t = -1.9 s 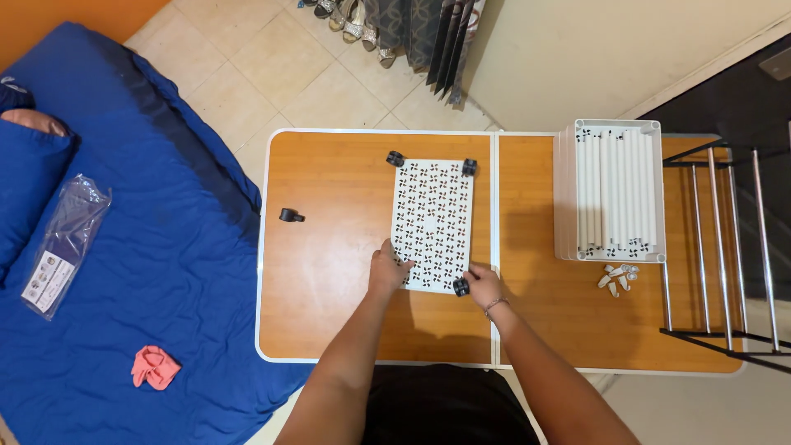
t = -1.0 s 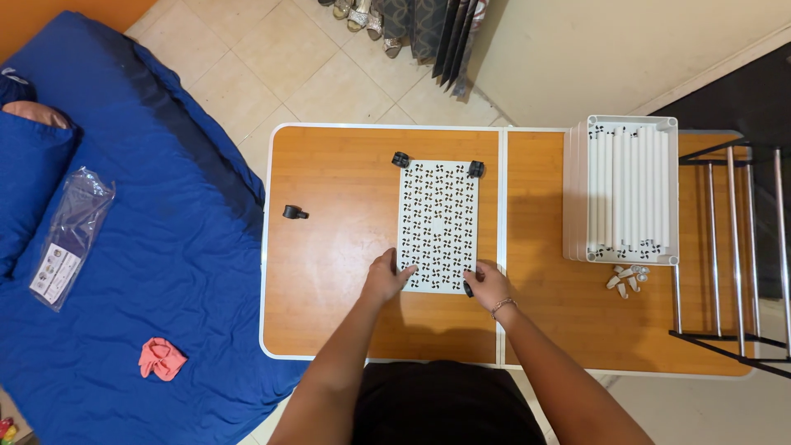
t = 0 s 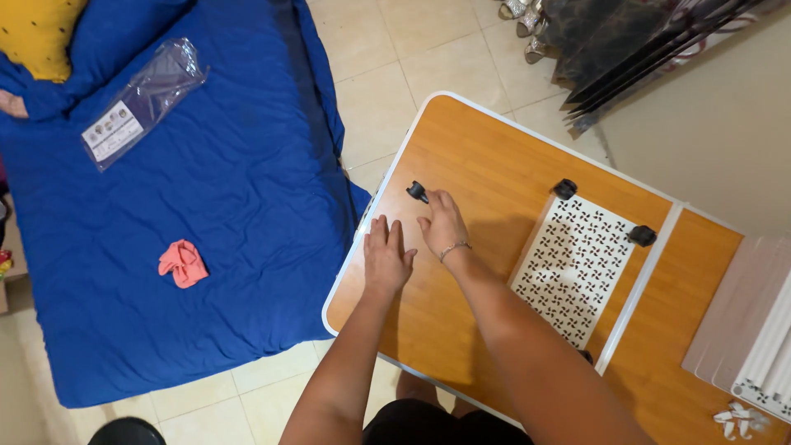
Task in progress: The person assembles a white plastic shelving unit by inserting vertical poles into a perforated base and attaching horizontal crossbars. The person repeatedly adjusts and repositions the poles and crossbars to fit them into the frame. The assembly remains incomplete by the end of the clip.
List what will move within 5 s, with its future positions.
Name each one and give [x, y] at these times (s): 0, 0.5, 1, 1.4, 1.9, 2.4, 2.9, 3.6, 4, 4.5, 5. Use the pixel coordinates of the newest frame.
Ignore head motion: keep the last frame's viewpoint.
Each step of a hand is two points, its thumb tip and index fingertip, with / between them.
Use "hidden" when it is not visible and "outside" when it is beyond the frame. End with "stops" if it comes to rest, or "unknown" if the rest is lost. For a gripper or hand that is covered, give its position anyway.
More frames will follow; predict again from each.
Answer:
white perforated tray: [572, 271] [572, 271] [572, 271] [572, 271] [572, 271] [572, 271] [572, 271] [572, 271] [572, 271] [572, 271] [545, 292]
black caster wheel: [417, 192] [419, 189] [463, 203] [646, 299] [727, 430] [674, 414] [652, 395] [669, 411] [659, 410] stops
left hand: [415, 251]/[397, 219] [411, 243]/[393, 218] [432, 250]/[410, 219] [489, 269]/[471, 229] [558, 312]/[559, 270] [575, 333]/[582, 295] [595, 371]/[617, 340] [609, 398]/[633, 360] [572, 338]/[592, 310] [450, 288]/[453, 256] [436, 294]/[437, 263]
right hand: [422, 217]/[428, 190] [421, 198]/[417, 178] [466, 213]/[467, 195] [638, 307]/[663, 294] [717, 431]/[751, 438] [669, 422]/[692, 426] [652, 403]/[679, 405] [672, 425]/[704, 428] [608, 391]/[624, 379] [546, 344]/[557, 327] [538, 345]/[552, 325]

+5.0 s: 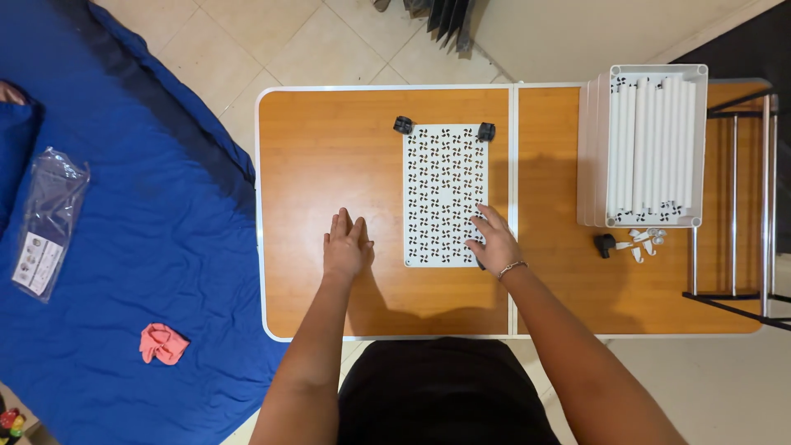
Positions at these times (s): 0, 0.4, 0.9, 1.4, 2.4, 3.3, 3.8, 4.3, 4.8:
black caster wheel: [403, 125] [403, 125] [389, 147] [388, 145] [395, 146] [397, 151] [398, 150] hidden hidden
left hand: [371, 245]/[360, 219] [372, 232]/[358, 204] [388, 166]/[381, 129] [394, 158]/[395, 137] [398, 156]/[394, 140] [404, 154]/[392, 145] [406, 152]/[392, 144] [404, 154]/[403, 141] [406, 154]/[399, 149]
right hand: [468, 243]/[472, 220] [482, 249]/[481, 225] [411, 202]/[421, 154] [398, 195]/[411, 146] stops

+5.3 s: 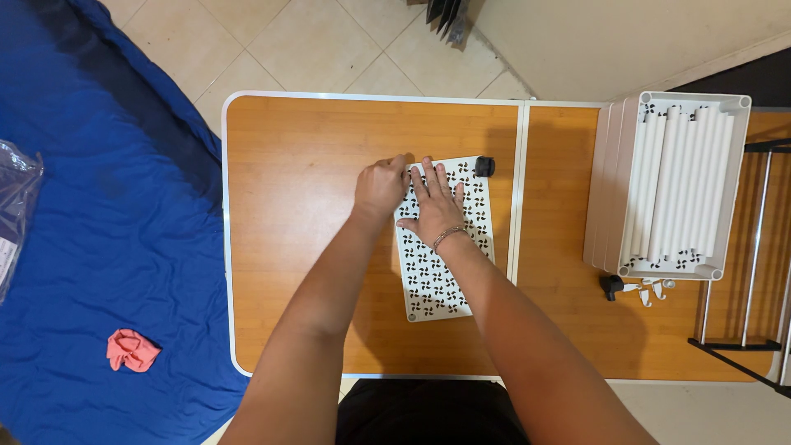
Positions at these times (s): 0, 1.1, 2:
black caster wheel: hidden [406, 149] [395, 134]
left hand: [406, 171]/[403, 162] [416, 148]/[402, 141] [397, 140]/[387, 124]

